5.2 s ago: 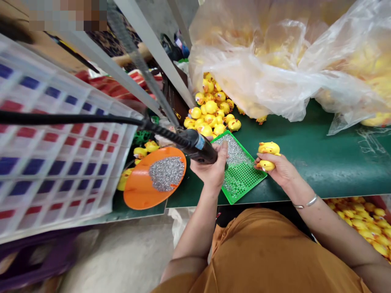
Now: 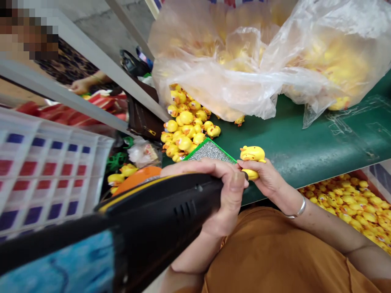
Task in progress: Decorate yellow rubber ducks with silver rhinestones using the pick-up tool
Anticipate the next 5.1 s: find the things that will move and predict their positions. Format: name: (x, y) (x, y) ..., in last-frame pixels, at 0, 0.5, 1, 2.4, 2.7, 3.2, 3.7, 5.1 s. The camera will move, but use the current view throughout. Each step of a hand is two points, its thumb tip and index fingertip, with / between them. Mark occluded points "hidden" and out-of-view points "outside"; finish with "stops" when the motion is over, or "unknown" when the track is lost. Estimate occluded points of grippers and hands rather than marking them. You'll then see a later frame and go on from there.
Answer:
black electric screwdriver with blue label: (155, 213) (151, 217) (76, 215) (114, 214) (122, 210) (138, 215) (127, 209) hidden
yellow toy duck: (252, 160) (251, 160) (263, 151) (264, 161) (264, 163) (262, 163) (259, 165) (262, 169)
right hand: (237, 164)/(240, 162) (237, 165)/(242, 164) (251, 143)/(252, 149) (250, 156)/(249, 159) (247, 159)/(247, 163) (247, 160)/(247, 163) (243, 164)/(245, 165) (247, 173)/(250, 167)

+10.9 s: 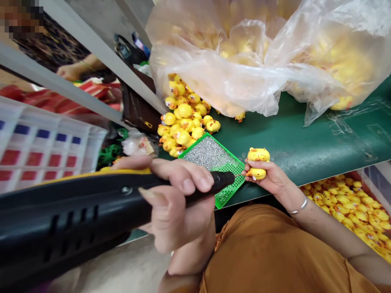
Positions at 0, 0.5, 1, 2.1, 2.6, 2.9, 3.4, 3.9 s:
black electric screwdriver with blue label: hidden hidden (134, 185) hidden (166, 169) stops
yellow toy duck: (258, 161) (264, 158) (286, 145) (314, 134) (311, 138) (311, 136) (306, 141) (301, 145)
right hand: (248, 163)/(248, 163) (253, 159)/(254, 157) (275, 146)/(278, 141) (313, 126)/(303, 127) (313, 128)/(299, 127) (298, 131)/(301, 131) (287, 146)/(300, 132) (287, 149)/(290, 141)

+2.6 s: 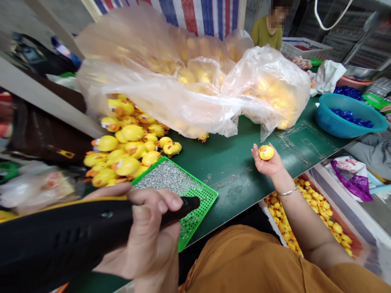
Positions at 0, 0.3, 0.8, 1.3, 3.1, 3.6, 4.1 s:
yellow toy duck: (266, 152) (265, 152) (262, 156) (259, 160) (227, 195) (227, 197) (239, 190)
left hand: (148, 208)/(127, 188) (151, 200)/(126, 187) stops
right hand: (267, 143)/(257, 144) (255, 148)/(258, 147) (247, 162)/(257, 149) (248, 165)/(250, 157) (214, 208)/(215, 203) (216, 208)/(214, 208) (231, 194)/(226, 186)

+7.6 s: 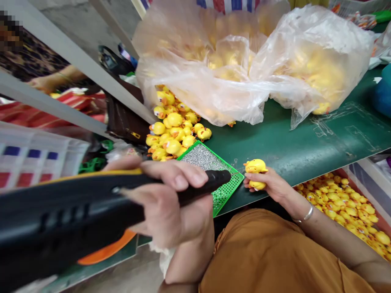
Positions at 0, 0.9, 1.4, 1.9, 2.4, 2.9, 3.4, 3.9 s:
black electric screwdriver with blue label: hidden (130, 174) (143, 173) (146, 165) (155, 157) (185, 158) (163, 171) (153, 172)
yellow toy duck: (232, 123) (228, 124) (223, 134) (214, 132) (220, 138) (235, 142) (245, 162) (224, 182)
left hand: (145, 192)/(132, 165) (177, 153)/(162, 149) (186, 154)/(169, 150) (186, 150)/(169, 148) (192, 146)/(175, 143) (216, 151)/(200, 148) (199, 159)/(183, 156) (186, 157)/(169, 156)
right hand: (244, 177)/(246, 177) (233, 127)/(227, 122) (245, 141)/(232, 127) (213, 136)/(224, 132) (230, 153)/(229, 137) (246, 138)/(232, 130) (258, 152)/(244, 155) (238, 175)/(239, 169)

